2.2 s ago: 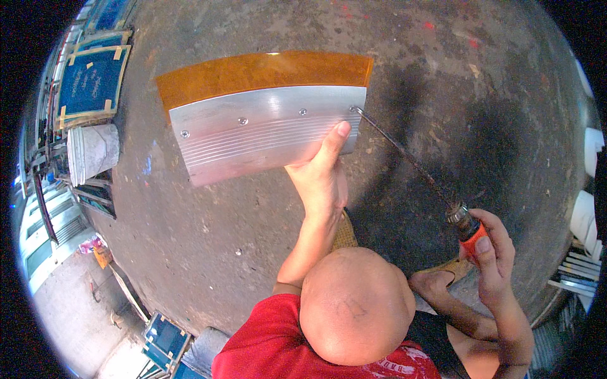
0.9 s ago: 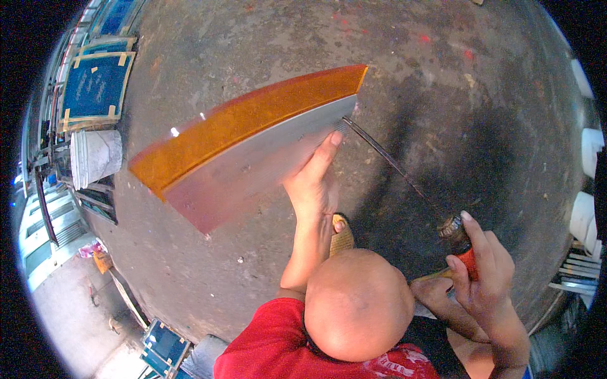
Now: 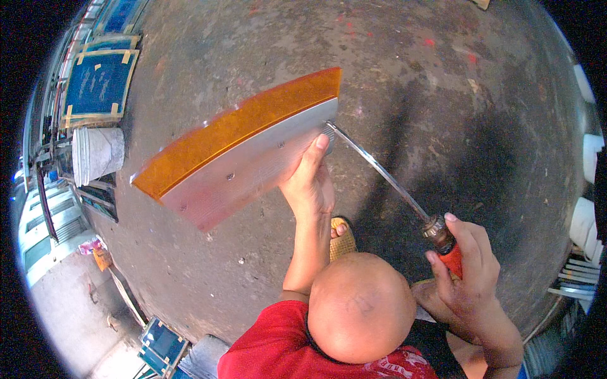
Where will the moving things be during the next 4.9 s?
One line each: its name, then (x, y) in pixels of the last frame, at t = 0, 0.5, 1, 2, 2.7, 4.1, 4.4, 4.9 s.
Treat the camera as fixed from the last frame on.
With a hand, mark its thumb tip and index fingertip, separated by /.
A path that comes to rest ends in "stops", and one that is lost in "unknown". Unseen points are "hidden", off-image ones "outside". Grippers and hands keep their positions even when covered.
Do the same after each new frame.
aluminum squeegee with orange blade: (242, 149) (226, 159) (232, 159) (279, 115) (415, 144) (420, 156) (433, 175) (392, 138)
long screwdriver with orange handle: (428, 221) (423, 234) (429, 228) (445, 250) (446, 82) (483, 126) (482, 129) (511, 145)
left hand: (320, 139)/(299, 123) (307, 141)/(282, 118) (319, 140)/(287, 122) (323, 134)/(306, 119) (410, 163)/(413, 156) (405, 169)/(403, 157) (422, 199)/(423, 178) (398, 157)/(396, 137)
right hand: (432, 254)/(452, 215) (434, 270)/(432, 231) (431, 273)/(449, 222) (463, 266)/(443, 250) (448, 86)/(409, 79) (465, 118)/(452, 111) (463, 125)/(447, 117) (496, 158)/(501, 115)

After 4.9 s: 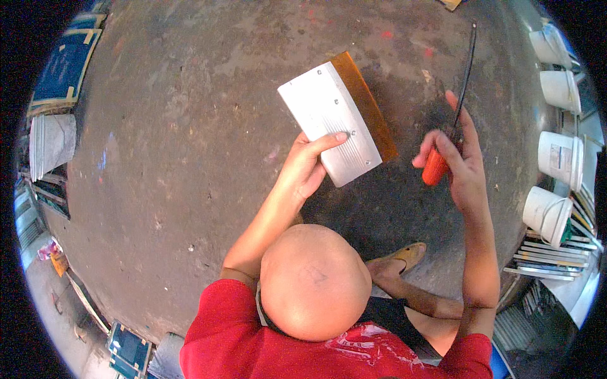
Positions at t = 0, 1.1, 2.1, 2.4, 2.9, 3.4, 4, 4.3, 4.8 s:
aluminum squeegee with orange blade: (337, 118) (279, 96) (337, 125) (327, 129) (325, 105) (323, 94) (324, 99) (318, 91) (314, 91)
long screwdriver with orange handle: (454, 126) (406, 174) (430, 117) (530, 127) (480, 184) (438, 182) (438, 190) (445, 186) (438, 191)
left hand: (343, 136)/(341, 119) (311, 119)/(294, 108) (353, 148)/(341, 126) (342, 154)/(330, 132) (350, 131)/(331, 114) (357, 127)/(338, 116) (354, 128)/(336, 118) (351, 127)/(338, 118) (349, 128)/(340, 121)
right hand: (439, 136)/(446, 100) (415, 197)/(417, 170) (414, 105)/(422, 101) (519, 124)/(525, 128) (467, 184)/(472, 159) (441, 196)/(449, 167) (452, 202)/(435, 189) (449, 205)/(461, 186) (450, 200)/(453, 185)

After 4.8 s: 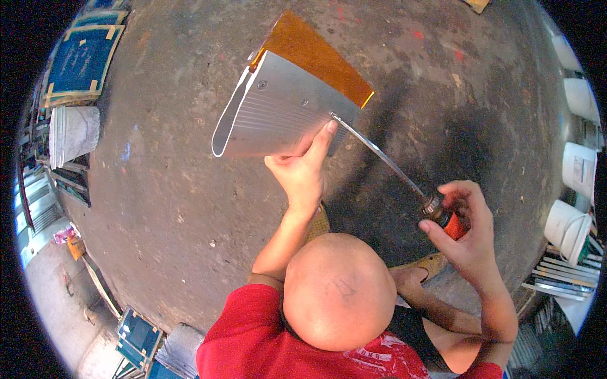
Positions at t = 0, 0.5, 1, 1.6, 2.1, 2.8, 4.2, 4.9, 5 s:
aluminum squeegee with orange blade: (289, 93) (290, 87) (291, 87) (287, 86) (286, 87) (290, 83) (380, 151) (377, 155) (379, 157)
long screwdriver with orange handle: (425, 198) (423, 201) (434, 188) (424, 199) (421, 208) (425, 211) (443, 156) (422, 149) (428, 135)
left hand: (328, 128)/(318, 122) (328, 122)/(316, 115) (329, 122)/(319, 117) (327, 123)/(314, 115) (326, 120)/(312, 115) (333, 118)/(316, 109) (374, 155)/(377, 149) (364, 154)/(383, 154) (362, 154)/(381, 155)
right hand: (436, 209)/(444, 192) (443, 202)/(427, 208) (435, 205)/(449, 178) (428, 217)/(431, 201) (419, 229)/(435, 198) (448, 206)/(428, 207) (417, 159)/(408, 154) (402, 151)/(401, 127) (408, 136)/(412, 101)

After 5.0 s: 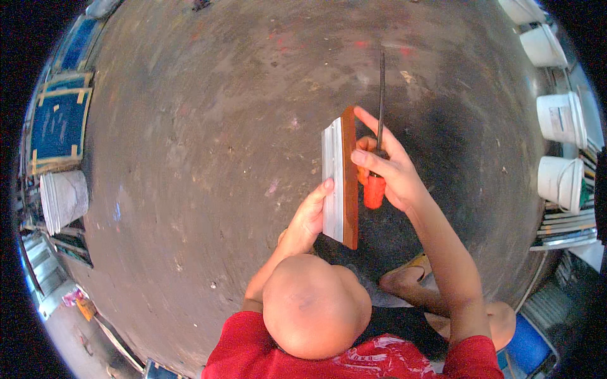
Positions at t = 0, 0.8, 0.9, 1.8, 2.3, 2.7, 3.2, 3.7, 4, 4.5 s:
aluminum squeegee with orange blade: (340, 177) (322, 134) (294, 107) (81, 215) (44, 256) (36, 219) (32, 192) hidden (48, 97) hidden
long screwdriver with orange handle: (378, 147) (438, 120) (456, 127) hidden hidden hidden hidden hidden hidden hidden
left hand: (326, 178)/(346, 173) (301, 163)/(326, 127) (295, 137)/(297, 104) (124, 352)/(121, 336) (50, 282)/(54, 276) (43, 230)/(46, 223) (29, 198)/(33, 193) unknown
right hand: (357, 154)/(359, 118) (404, 112)/(413, 136) (428, 135)/(441, 151) (512, 340)/(505, 332) unknown

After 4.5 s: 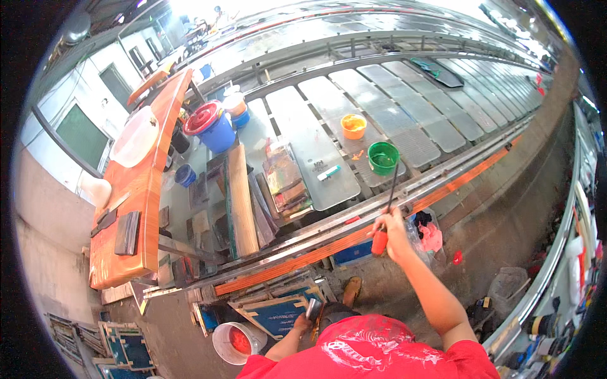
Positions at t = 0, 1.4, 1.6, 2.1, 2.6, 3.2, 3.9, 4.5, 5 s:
aluminum squeegee with orange blade: (315, 312) hidden (396, 256) (441, 244) (459, 228) (469, 260) (443, 305) (411, 347) outside
long screwdriver with orange handle: (385, 220) hidden hidden (543, 273) (556, 280) stops
left hand: (310, 324)/(306, 317) (348, 266)/(351, 260) (387, 258)/(390, 253) (434, 240)/(437, 239) (457, 226)/(457, 226) (468, 255)/(469, 256) (417, 307)/(420, 307) (401, 352)/(404, 345) outside
right hand: (380, 216)/(382, 211) (453, 203)/(454, 206) (498, 229)/(496, 222) (538, 264)/(539, 274) (539, 267)/(540, 270) (525, 317)/(528, 310) unknown

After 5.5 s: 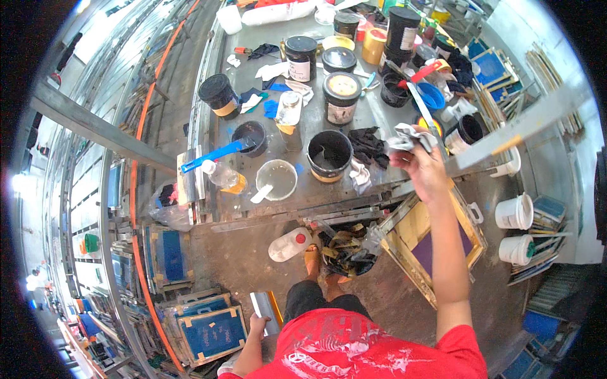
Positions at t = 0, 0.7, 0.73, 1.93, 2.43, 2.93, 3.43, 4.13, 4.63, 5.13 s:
aluminum squeegee with orange blade: (267, 312) (261, 296) (261, 295) (266, 246) (297, 266) (310, 327) (284, 362) outside outside (244, 377)
stained white rag: (412, 138) hidden hidden (311, 209) (347, 283) (346, 325) (294, 359) outside outside (291, 375)
left hand: (269, 319)/(265, 313) (257, 306)/(254, 298) (259, 304)/(255, 297) (257, 254)/(257, 243) (295, 275)/(291, 262) (309, 337)/(300, 323) (281, 370)/(275, 357) outside/(258, 375) outside/(244, 375) outside/(237, 372)
right hand: (412, 141)/(408, 129) (343, 164)/(337, 166) (345, 167)/(341, 169) (319, 197)/(320, 186) (336, 275)/(335, 263) (330, 326)/(328, 313) (281, 358)/(283, 342) outside/(268, 373) outside (305, 362)/(288, 354)

